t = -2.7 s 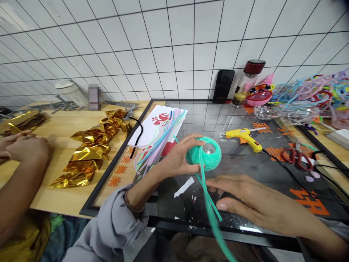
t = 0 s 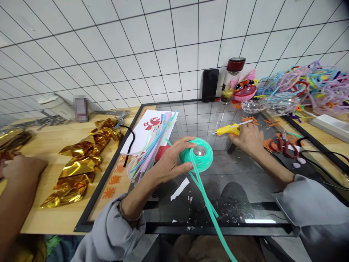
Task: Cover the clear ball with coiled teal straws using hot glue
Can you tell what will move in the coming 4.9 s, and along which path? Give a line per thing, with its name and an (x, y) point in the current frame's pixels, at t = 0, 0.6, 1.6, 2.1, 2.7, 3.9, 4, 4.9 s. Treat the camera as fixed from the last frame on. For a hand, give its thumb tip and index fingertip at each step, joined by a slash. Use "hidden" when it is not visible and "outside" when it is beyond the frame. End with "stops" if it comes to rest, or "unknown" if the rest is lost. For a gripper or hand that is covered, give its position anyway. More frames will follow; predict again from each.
left hand: (196, 166)/(198, 148) (197, 167)/(201, 150) (198, 168)/(195, 153) (197, 168)/(196, 152) (198, 170)/(196, 156) (196, 159)/(199, 154) (195, 159)/(199, 154) (197, 163)/(201, 150)
right hand: (230, 133)/(237, 131) (205, 164)/(197, 161) (204, 163)/(197, 162) (203, 163)/(197, 161) (203, 164)/(198, 167) (204, 163)/(201, 167) (204, 163)/(201, 167) (205, 158)/(202, 159)

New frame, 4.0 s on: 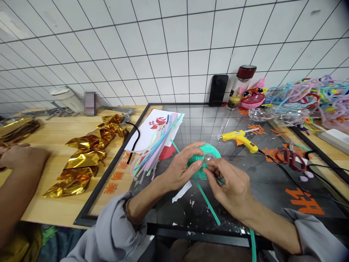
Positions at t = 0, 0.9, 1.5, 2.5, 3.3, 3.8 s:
yellow hot glue gun: (239, 138) (239, 138) (239, 138) (239, 136) (243, 132) (241, 137)
left hand: (201, 162)/(204, 158) (202, 166)/(207, 154) (205, 164)/(204, 152) (206, 169)/(203, 152) (201, 163)/(203, 153) (204, 164)/(203, 154)
right hand: (210, 167)/(207, 171) (211, 163)/(209, 163) (205, 160)/(202, 160) (234, 141)/(242, 140) (239, 141)/(247, 133) (237, 144)/(246, 139)

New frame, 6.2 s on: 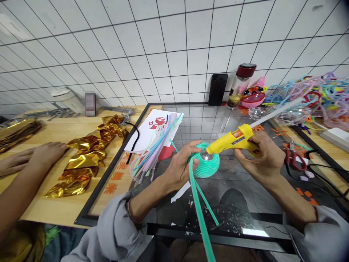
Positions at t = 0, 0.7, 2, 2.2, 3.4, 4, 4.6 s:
yellow hot glue gun: (237, 139) (236, 139) (236, 139) (236, 139) (241, 132) (237, 135) (236, 135)
left hand: (197, 162)/(203, 153) (198, 161)/(203, 153) (198, 162)/(204, 154) (198, 162)/(204, 154) (208, 178)/(204, 154) stops
right hand: (237, 144)/(242, 143) (236, 145)/(243, 143) (238, 145)/(242, 144) (239, 145)/(242, 144) (235, 139)/(243, 138) (233, 135)/(238, 133) (218, 172)/(203, 167)

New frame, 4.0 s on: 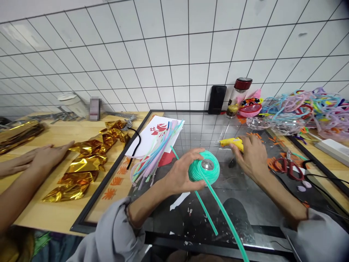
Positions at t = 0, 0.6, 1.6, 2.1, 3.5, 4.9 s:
left hand: (205, 184)/(205, 161) (205, 184)/(206, 161) (208, 186)/(207, 163) (207, 186)/(207, 162) (202, 172)/(206, 163) (203, 172)/(206, 162)
right hand: (232, 144)/(236, 141) (218, 179)/(203, 173) (229, 170)/(209, 169) (222, 167)/(208, 170) stops

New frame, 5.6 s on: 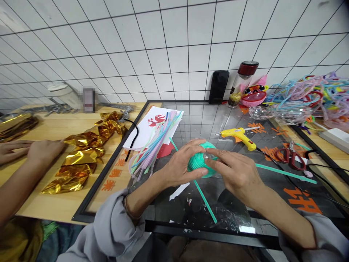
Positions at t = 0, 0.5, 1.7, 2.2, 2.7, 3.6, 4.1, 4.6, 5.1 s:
left hand: (206, 171)/(208, 153) (201, 162)/(206, 153) (203, 160)/(206, 153) (202, 160)/(206, 153) (200, 154)/(205, 152) (203, 160)/(206, 152) (203, 160)/(204, 152) (201, 158)/(202, 150) (198, 154)/(199, 147)
right hand: (223, 161)/(207, 161) (223, 162)/(207, 163) (223, 161)/(209, 165) (223, 162)/(208, 163) (223, 162)/(208, 164) (222, 163)/(207, 164) (224, 166)/(211, 157) (211, 193)/(202, 195) (218, 171)/(218, 159)

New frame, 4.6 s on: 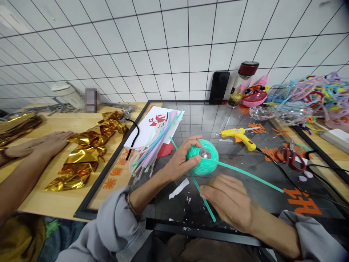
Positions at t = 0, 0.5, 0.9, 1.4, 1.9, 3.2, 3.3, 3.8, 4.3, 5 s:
right hand: (210, 192)/(201, 194) (217, 171)/(218, 159) (216, 155)/(215, 161) (213, 157)/(214, 163) (215, 157)/(207, 150) (213, 156)/(203, 150) (213, 155)/(203, 150) (208, 151)/(195, 150) (209, 150)/(195, 151) (215, 149)/(198, 148)

